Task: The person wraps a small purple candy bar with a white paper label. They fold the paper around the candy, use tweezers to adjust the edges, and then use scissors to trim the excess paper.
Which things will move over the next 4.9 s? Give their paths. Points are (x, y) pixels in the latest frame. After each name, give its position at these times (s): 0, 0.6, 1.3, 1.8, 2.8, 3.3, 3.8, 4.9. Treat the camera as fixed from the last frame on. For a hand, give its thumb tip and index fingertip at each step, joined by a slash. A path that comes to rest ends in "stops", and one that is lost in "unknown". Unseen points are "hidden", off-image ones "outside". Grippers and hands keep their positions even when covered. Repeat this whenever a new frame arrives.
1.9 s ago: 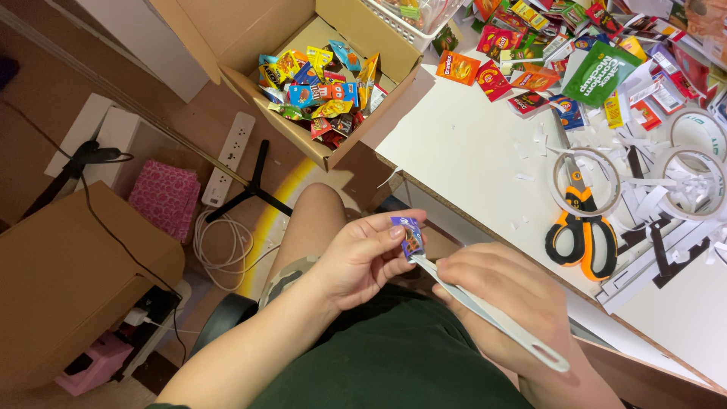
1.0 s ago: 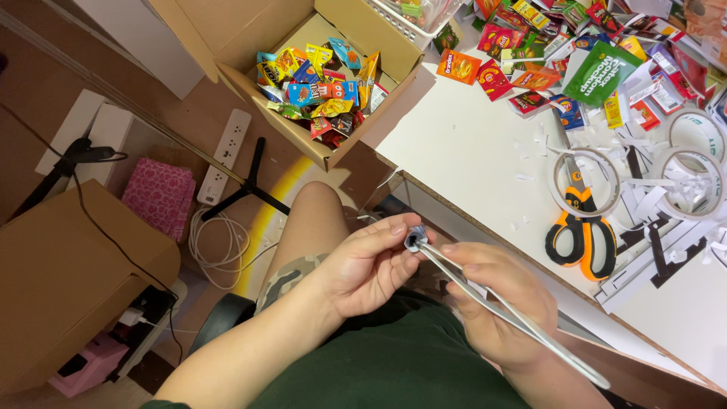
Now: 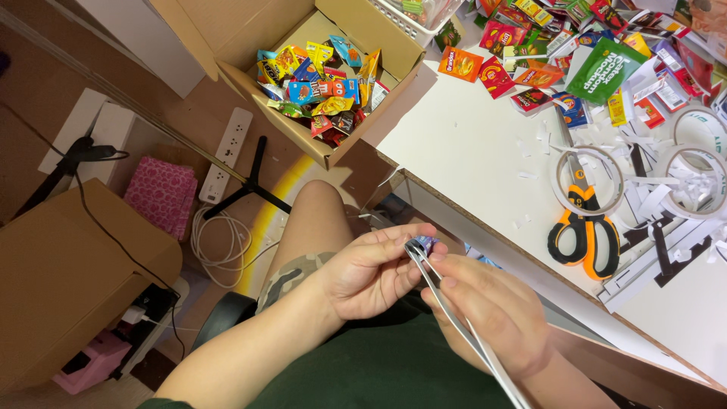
small purple Milka candy wrapper: (420, 247) (423, 257) (423, 258) (421, 259) (427, 265) (422, 250) (416, 243) (426, 251)
long metal tweezers: (469, 329) (495, 328) (463, 343) (472, 340) (511, 334) (556, 321) (557, 297) (554, 167)
left hand: (407, 242)/(431, 231) (411, 251)/(437, 242) (413, 250)/(434, 245) (413, 250)/(434, 247) (419, 253)/(437, 249) (415, 241)/(431, 240) (403, 230)/(434, 245) (412, 235)/(417, 246)
right hand: (430, 295)/(446, 284) (436, 301)/(450, 281) (429, 300)/(444, 296) (432, 302)/(442, 287) (449, 299)/(455, 294) (473, 295)/(484, 284) (478, 279)/(503, 257) (547, 186)/(565, 166)

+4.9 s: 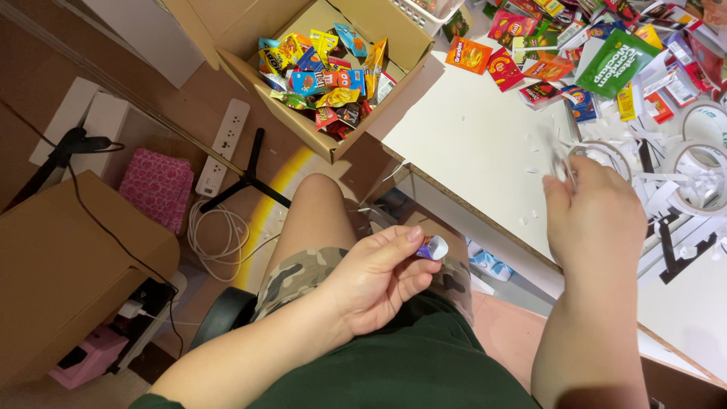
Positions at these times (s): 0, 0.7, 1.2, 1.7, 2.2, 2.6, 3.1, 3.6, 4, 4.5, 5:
small purple Milka candy wrapper: (432, 248) (443, 260) (444, 259) (462, 273) (447, 299) (449, 300) (449, 287) (455, 288) (451, 287) (459, 287) (443, 294)
long metal tweezers: (562, 162) (539, 155) stops
left hand: (418, 231)/(423, 242) (437, 241)/(423, 252) (435, 239)/(428, 260) (432, 249)/(462, 277) (428, 269)/(460, 287) (436, 277)/(461, 286) (446, 295)/(455, 271) (447, 292)/(450, 277) (448, 286)/(439, 285) (442, 303)/(459, 285) (437, 292)/(455, 299)
right hand: (554, 182)/(572, 162) (470, 266)/(457, 260) (473, 271)/(474, 249) (475, 282)/(473, 260) (455, 321)/(462, 301) (449, 318)/(456, 286) (452, 300)/(457, 280) (450, 296)/(452, 283) (451, 293)/(446, 296) (463, 292)/(453, 259) (467, 283)/(451, 285)

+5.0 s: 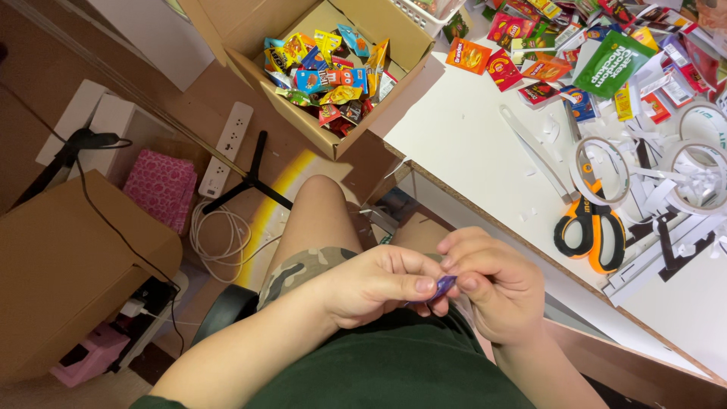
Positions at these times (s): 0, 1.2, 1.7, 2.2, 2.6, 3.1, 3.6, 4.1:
small purple Milka candy wrapper: (441, 287) (438, 263) (437, 266) (451, 272) (454, 270) (452, 280) (452, 289) (444, 284)
left hand: (435, 286)/(452, 294) (434, 262)/(425, 257) (424, 274)/(442, 242) (429, 272)/(439, 228) (433, 265)/(426, 271) (436, 262)/(431, 270) (437, 270)/(428, 274) (429, 268)/(421, 272)
right hand: (464, 276)/(449, 279) (444, 271)/(448, 254) (430, 281)/(437, 250) (435, 275)/(446, 256) (435, 282)/(450, 252) (438, 284)/(450, 268) (433, 292)/(443, 273) (443, 298)/(456, 269)

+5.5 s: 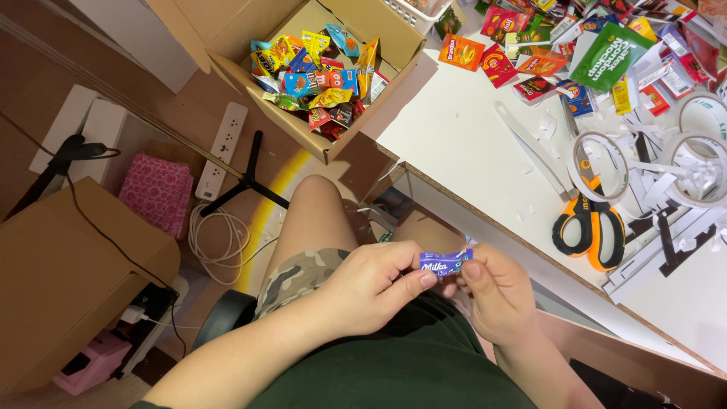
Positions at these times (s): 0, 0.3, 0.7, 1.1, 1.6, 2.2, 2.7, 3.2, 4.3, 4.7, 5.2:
small purple Milka candy wrapper: (444, 264) (446, 266) (441, 281) (432, 288) (434, 286) (446, 289) (446, 287) (443, 284) (438, 286) (436, 279) (438, 289)
left hand: (432, 275)/(413, 281) (427, 263)/(406, 281) (425, 263)/(417, 278) (426, 273)/(412, 280) (419, 264)/(400, 277) (432, 295)/(424, 297) (431, 287)/(412, 297) (429, 282)/(410, 292) (428, 297)/(402, 305) (426, 292)/(401, 298) (418, 276)/(407, 287)
right hand: (469, 266)/(452, 274) (468, 270)/(455, 288) (464, 277)/(450, 296) (459, 274)/(455, 288) (426, 317)/(444, 251) (437, 294)/(448, 282) (430, 298)/(442, 269) (436, 289)/(446, 272) (434, 306)/(445, 261) (462, 270)/(444, 276) (466, 290)/(451, 300)

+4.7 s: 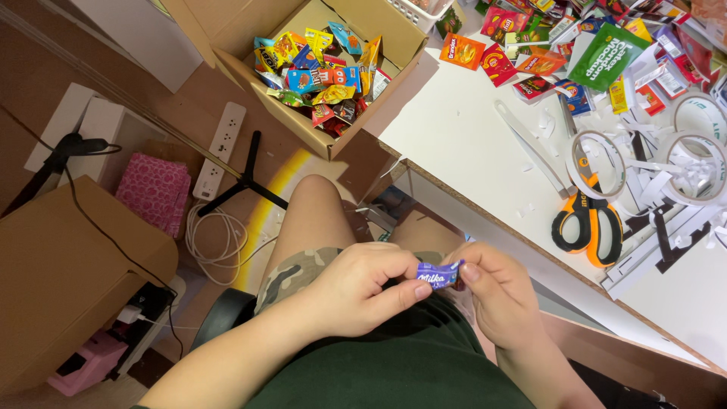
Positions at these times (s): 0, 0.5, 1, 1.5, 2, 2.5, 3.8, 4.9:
small purple Milka candy wrapper: (437, 275) (440, 284) (440, 267) (434, 292) (460, 267) (450, 275) (432, 250) (421, 235)
orange and black scissors: (586, 198) (586, 198) (586, 198) (586, 198) (586, 198) (586, 198) (586, 198) (625, 193)
left hand: (428, 287)/(403, 293) (421, 271)/(409, 282) (423, 273)/(401, 282) (424, 278)/(396, 291) (434, 285)/(432, 282) (422, 281)/(410, 289) (416, 247)/(408, 257) (406, 240)/(396, 247)
right hand: (463, 266)/(445, 272) (468, 285)/(453, 296) (466, 266)/(453, 275) (457, 273)/(451, 298) (496, 253)/(471, 276) (484, 271)/(466, 290) (496, 246)/(478, 247) (633, 249)/(644, 205)

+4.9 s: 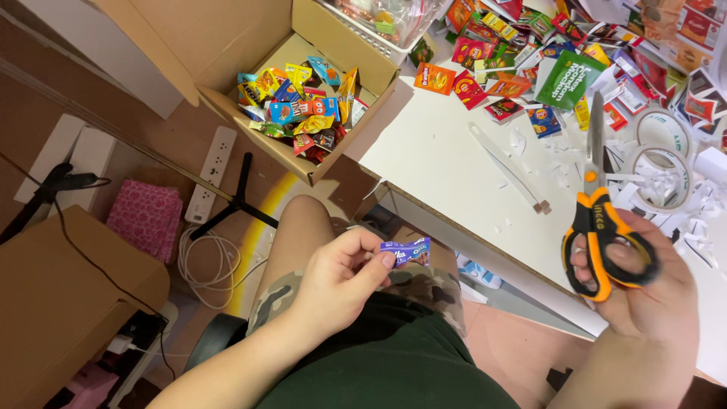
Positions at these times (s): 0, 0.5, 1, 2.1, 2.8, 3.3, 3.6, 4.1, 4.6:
small purple Milka candy wrapper: (406, 252) (391, 231) (404, 221) (414, 228) (399, 221) (414, 237) (409, 248) (416, 243) (360, 191)
orange and black scissors: (595, 204) (456, 257) (437, 277) (443, 270) (579, 188) stops
left hand: (391, 258)/(382, 265) (377, 230)/(374, 241) (391, 224)/(384, 230) (402, 232)/(395, 238) (380, 225)/(377, 205) (396, 241)/(401, 221) (390, 237)/(391, 243) (392, 253)/(393, 261) (360, 213)/(355, 224)
right hand: (608, 257)/(616, 214) (439, 306)/(435, 249) (433, 327)/(404, 276) (421, 311)/(413, 263) (580, 224)/(585, 204) (436, 251)/(431, 259) (422, 260)/(422, 272) (437, 256)/(431, 265) (440, 254)/(431, 247)

